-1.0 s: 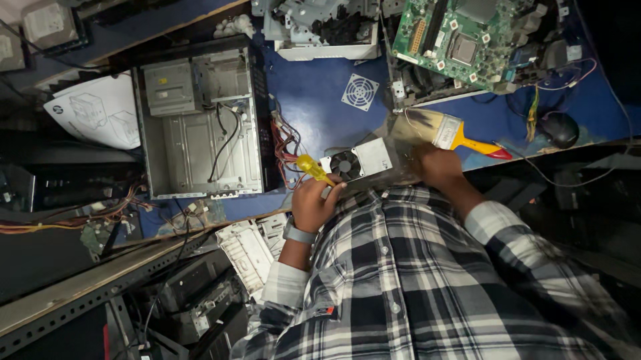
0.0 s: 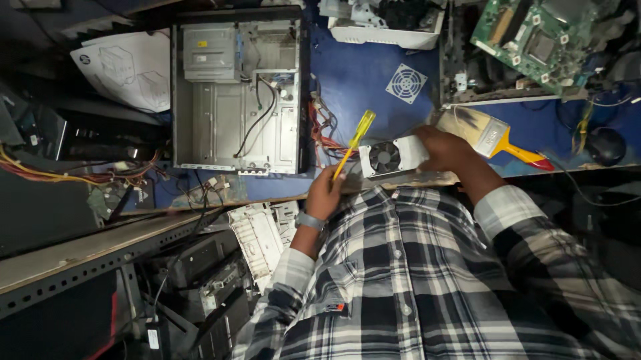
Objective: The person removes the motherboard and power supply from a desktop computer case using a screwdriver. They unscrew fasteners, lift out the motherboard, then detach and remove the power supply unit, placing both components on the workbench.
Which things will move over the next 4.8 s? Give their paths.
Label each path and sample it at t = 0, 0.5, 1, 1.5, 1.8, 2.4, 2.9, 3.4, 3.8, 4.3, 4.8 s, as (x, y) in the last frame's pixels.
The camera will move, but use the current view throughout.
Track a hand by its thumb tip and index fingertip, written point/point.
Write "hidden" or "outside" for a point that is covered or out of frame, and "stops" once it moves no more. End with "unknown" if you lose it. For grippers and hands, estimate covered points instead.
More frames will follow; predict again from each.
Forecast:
yellow-handled screwdriver: (354, 143) (353, 126) (367, 125) (375, 136) (370, 131) (375, 112) (471, 113) (465, 119) (463, 121) (458, 133) (455, 139)
silver power supply unit with wires: (395, 157) (394, 164) (397, 167) (398, 174) (393, 165) (408, 158) stops
left hand: (343, 175)/(340, 169) (358, 168)/(349, 151) (369, 182)/(355, 152) (366, 181)/(360, 159) (362, 172)/(355, 152) (363, 154)/(362, 146) (447, 138)/(456, 123) (445, 139)/(448, 128) (445, 139)/(447, 128) (432, 145)/(436, 139) (435, 148)/(433, 140)
right hand: (423, 169)/(413, 130) (423, 183)/(424, 146) (416, 190)/(426, 163) (417, 191)/(425, 159) (414, 176)/(422, 144) (416, 153)/(422, 124) (462, 128)/(474, 86) (465, 135)/(469, 98) (466, 139)/(469, 102) (477, 146)/(457, 134) (466, 135)/(462, 152)

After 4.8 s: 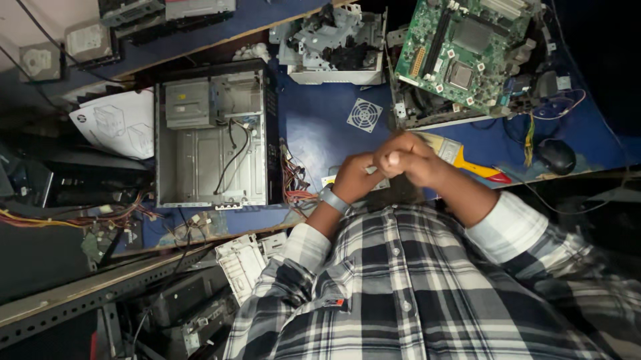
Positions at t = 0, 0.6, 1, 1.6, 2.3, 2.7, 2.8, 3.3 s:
yellow-handled screwdriver: (387, 161) hidden hidden hidden (393, 153) (399, 166) (401, 159) (391, 159)
right hand: (392, 156)/(399, 172) (400, 170)/(417, 172) (384, 159)/(392, 164) (399, 174)/(414, 178) (389, 164)/(390, 141) (389, 178)/(387, 144) stops

